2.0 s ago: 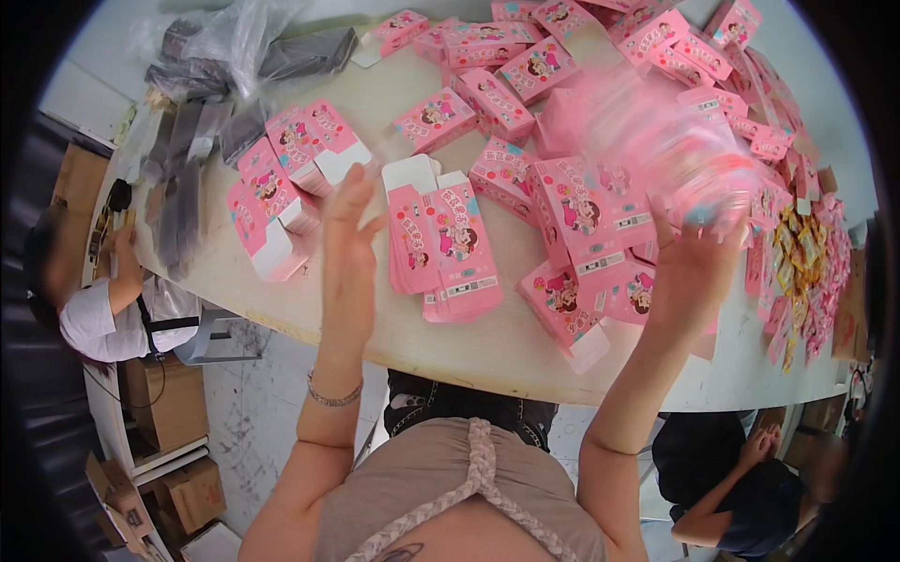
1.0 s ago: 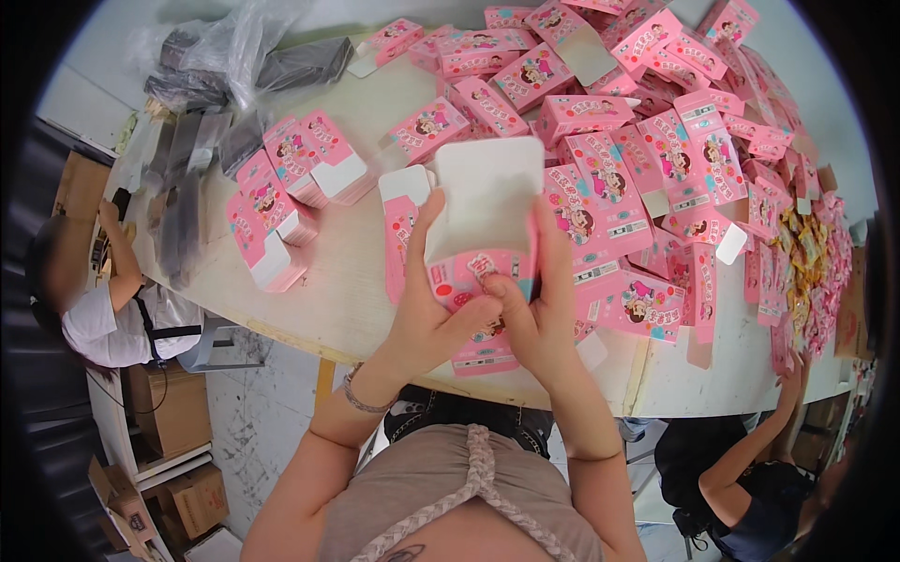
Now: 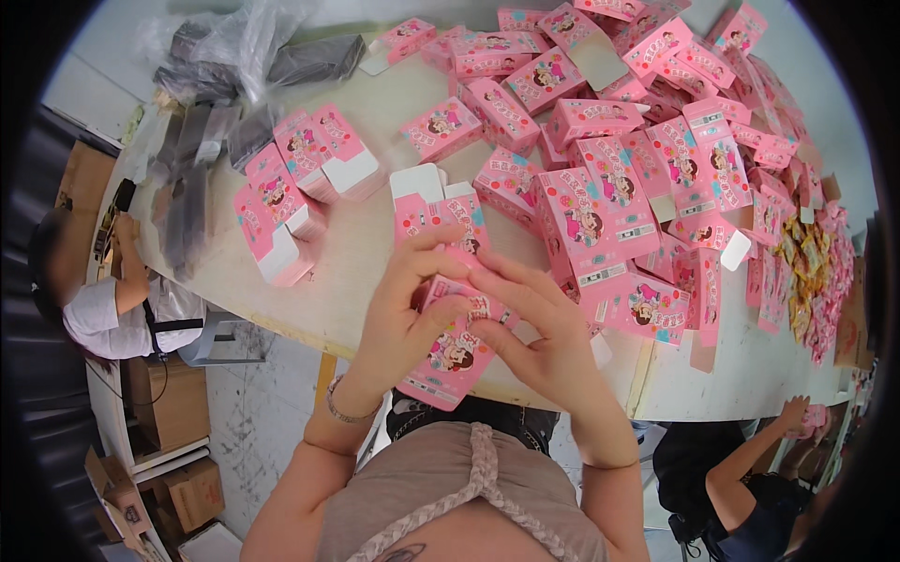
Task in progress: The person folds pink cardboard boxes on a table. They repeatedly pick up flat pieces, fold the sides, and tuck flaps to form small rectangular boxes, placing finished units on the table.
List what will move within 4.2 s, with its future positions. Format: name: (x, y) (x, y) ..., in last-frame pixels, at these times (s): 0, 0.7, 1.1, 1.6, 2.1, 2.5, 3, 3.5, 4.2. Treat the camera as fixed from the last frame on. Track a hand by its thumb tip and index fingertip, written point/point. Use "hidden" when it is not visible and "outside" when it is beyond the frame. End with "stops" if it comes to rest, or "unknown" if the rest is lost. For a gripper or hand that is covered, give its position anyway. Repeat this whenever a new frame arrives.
pink cardboard box: hidden (439, 243) (469, 256) (480, 325) (479, 312) (801, 155) hidden hidden hidden
pink cardboard box: hidden hidden hidden (466, 215) (466, 215) (466, 215) (432, 250) (463, 258) (473, 317)
left hand: (468, 305)/(459, 258) (384, 214)/(378, 194) (440, 211)/(452, 181) (495, 312)/(488, 251) (497, 322)/(476, 243) (374, 223)/(356, 189) (393, 207)/(404, 185) (435, 217)/(439, 184) (491, 303)/(469, 234)
right hand: (485, 321)/(478, 277) (477, 285)/(474, 252) (475, 289)/(507, 203) (535, 251)/(568, 220) (508, 291)/(503, 253) (630, 262)/(640, 224) (470, 298)/(466, 256) (462, 301)/(478, 218) (485, 291)/(501, 251)

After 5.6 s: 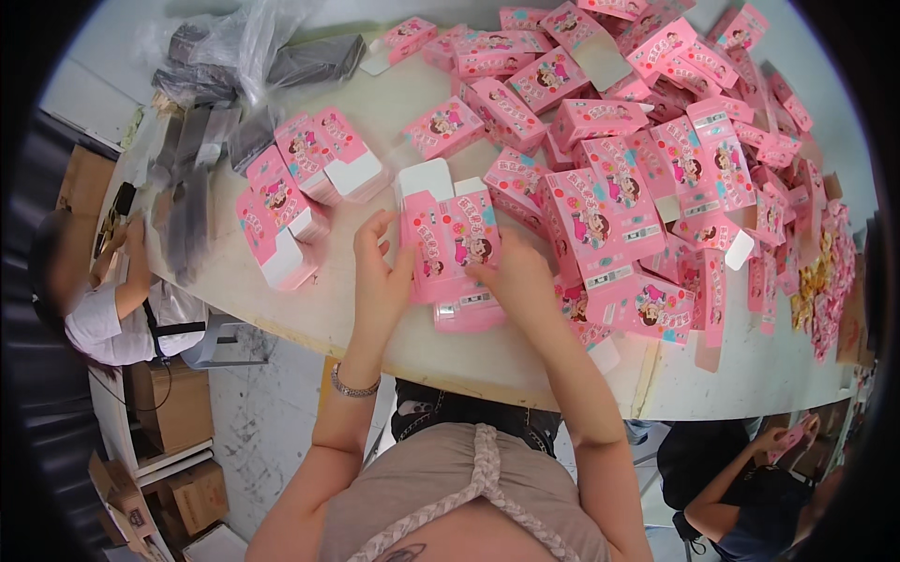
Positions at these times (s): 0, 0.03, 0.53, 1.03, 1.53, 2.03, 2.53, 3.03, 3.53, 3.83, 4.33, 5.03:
pink cardboard box: (457, 246) (457, 247) (460, 257) (487, 269) (476, 315) (460, 331) (739, 90) stops
pink cardboard box: hidden hidden hidden hidden hidden (476, 225) (464, 241) (492, 273) (476, 334) (476, 339) (772, 103) hidden
pink cardboard box: hidden hidden hidden hidden hidden hidden hidden hidden (465, 226) (465, 226) (465, 226) (461, 260)
left hand: (404, 245)/(384, 213) (404, 242)/(384, 211) (409, 199)/(405, 169) (489, 292)/(428, 202) (499, 332)/(466, 248) (462, 311)/(437, 244) (398, 238)/(382, 212) (470, 264)/(453, 193) (490, 317)/(472, 254) (488, 346)/(463, 262) (359, 234)/(343, 193) (443, 248)/(442, 196)
right hand: (472, 273)/(501, 241) (474, 273)/(501, 247) (492, 296)/(488, 276) (494, 262)/(539, 192) (504, 257)/(489, 242) (498, 329)/(484, 294) (483, 257)/(499, 218) (484, 277)/(539, 193) (510, 270)/(502, 242) (505, 290)/(496, 259) (602, 228)/(653, 186) (457, 317)/(474, 234)

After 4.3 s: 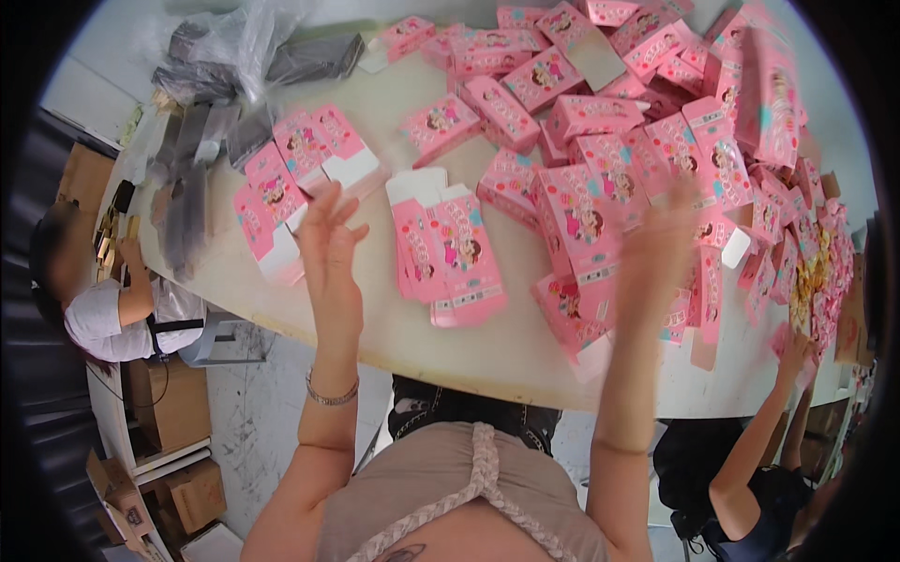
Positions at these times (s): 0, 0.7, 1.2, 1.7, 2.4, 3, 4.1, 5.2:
pink cardboard box: (461, 256) (455, 255) (491, 294) (477, 325) hidden hidden hidden hidden
pink cardboard box: hidden hidden hidden (460, 217) (457, 244) (471, 251) (457, 333) hidden
pink cardboard box: hidden hidden hidden hidden hidden hidden (458, 227) (467, 257)
left hand: (354, 229)/(339, 189) (437, 243)/(436, 192) (498, 314)/(471, 223) (493, 330)/(464, 241) (397, 242)/(373, 207) (455, 247)/(457, 190) (464, 335)/(448, 257) (448, 255)/(448, 183)
right hand: (596, 222)/(648, 181) (452, 311)/(468, 229) (501, 279)/(516, 237) (511, 265)/(497, 239) (482, 265)/(500, 236) (471, 292)/(513, 203) (490, 320)/(478, 273) (453, 319)/(492, 219)

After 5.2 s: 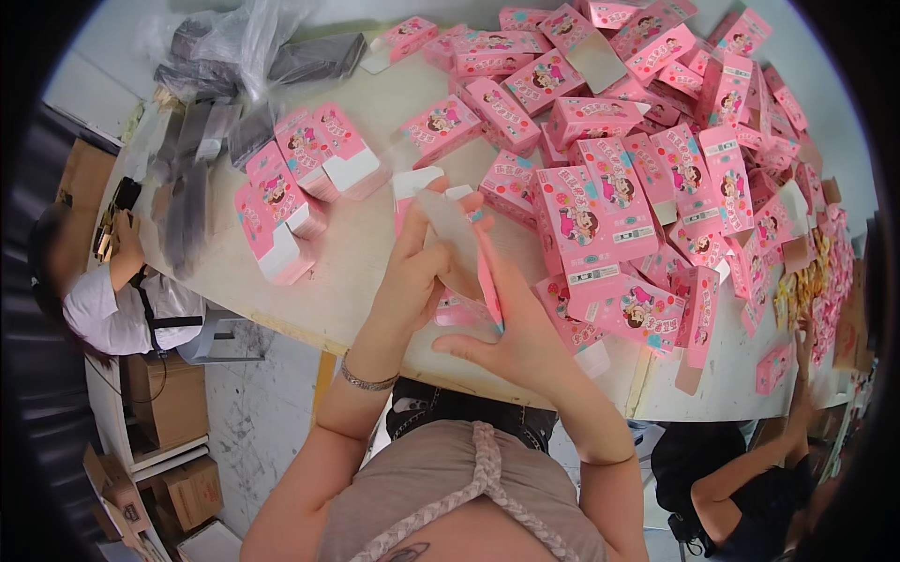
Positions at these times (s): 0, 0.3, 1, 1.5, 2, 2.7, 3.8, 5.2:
pink cardboard box: (467, 260) (499, 273) (477, 330) (759, 65) (702, 89) stops
pink cardboard box: hidden hidden (459, 221) (459, 221) (442, 258) (477, 326) hidden hidden
pink cardboard box: hidden hidden hidden hidden hidden (461, 220) (454, 241) (475, 327)
left hand: (448, 257)/(449, 184) (500, 309)/(457, 217) (492, 337)/(452, 246) (358, 232)/(338, 195) (394, 215)/(406, 197) (499, 322)/(472, 259) (400, 242)/(375, 213) (500, 329)/(466, 260)
right hand: (452, 320)/(493, 221) (481, 280)/(542, 209) (501, 286)/(491, 251) (524, 229)/(544, 185) (475, 318)/(475, 266) (514, 269)/(530, 246) (465, 275)/(497, 227) (533, 267)/(548, 234)

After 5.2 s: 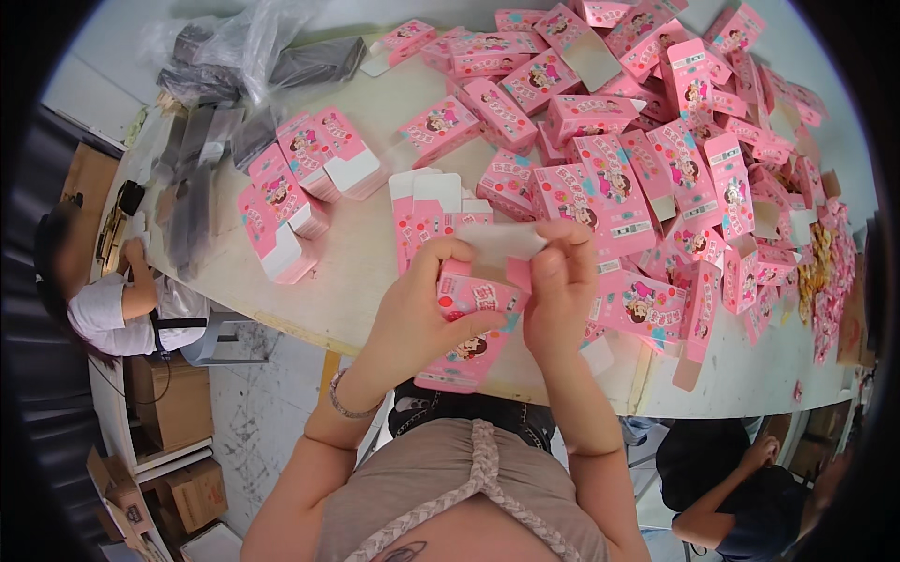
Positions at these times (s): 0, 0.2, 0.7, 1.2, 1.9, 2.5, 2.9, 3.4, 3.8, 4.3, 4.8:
pink cardboard box: (472, 316) (462, 308) (462, 306) (644, 27) (656, 89) stops
pink cardboard box: hidden hidden (467, 223) (467, 223) (463, 253) (465, 309) (453, 308) (449, 310) (515, 55) hidden hidden
pink cardboard box: hidden hidden hidden hidden hidden (451, 217) (451, 217) (451, 217) (451, 217) (434, 266) (487, 271)
left hand: (500, 324)/(466, 256) (498, 317)/(440, 239) (489, 332)/(438, 248) (321, 215)/(306, 193) (433, 220)/(445, 190) (491, 310)/(448, 247) (485, 327)/(427, 249) (483, 336)/(429, 251) (326, 233)/(297, 207) (385, 227)/(402, 210) (463, 255)/(455, 195)
right hand: (530, 260)/(545, 228) (493, 259)/(492, 232) (487, 289)/(479, 250) (495, 202)/(550, 155) (459, 290)/(504, 206) (498, 249)/(501, 237) (470, 304)/(456, 261) (471, 312)/(450, 268) (569, 169)/(564, 160) (476, 310)/(476, 276) (473, 273)/(543, 194)

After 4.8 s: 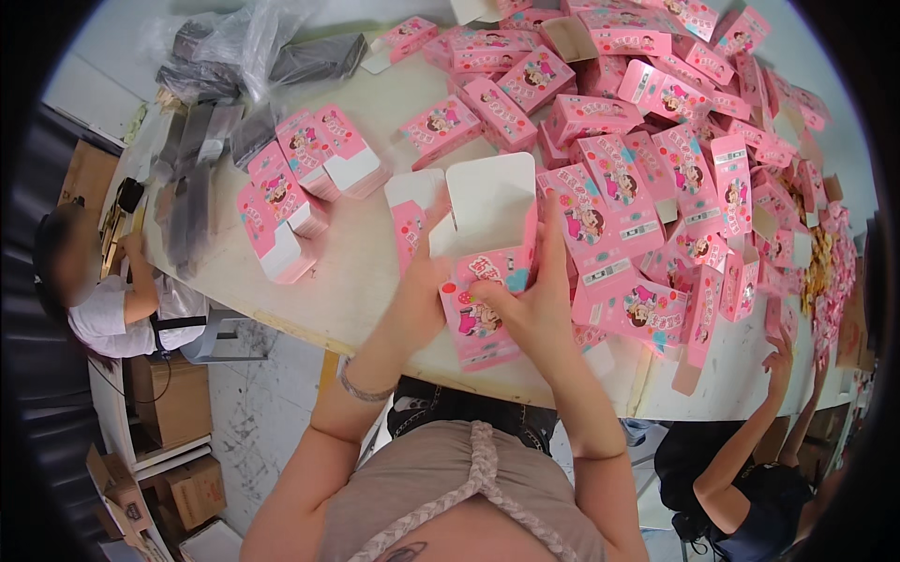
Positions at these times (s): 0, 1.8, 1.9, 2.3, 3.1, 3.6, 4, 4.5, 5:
pink cardboard box: hidden (449, 259) (450, 256) (477, 313) (456, 327) hidden hidden hidden hidden
pink cardboard box: hidden hidden hidden (447, 222) (447, 222) (448, 243) (456, 252) (488, 278) (467, 320)
left hand: (464, 259)/(456, 197) (415, 224)/(418, 193) (428, 234)/(428, 197) (493, 316)/(469, 247) (431, 288)/(420, 237) (399, 240)/(374, 221) (408, 208)/(428, 191) (496, 306)/(449, 207) (482, 335)/(456, 250)
right hand: (473, 276)/(545, 197) (475, 315)/(480, 256) (467, 314)/(479, 244) (488, 288)/(510, 238) (504, 311)/(496, 250) (472, 279)/(490, 238) (488, 306)/(491, 254) (495, 280)/(515, 227) (497, 273)/(493, 247)

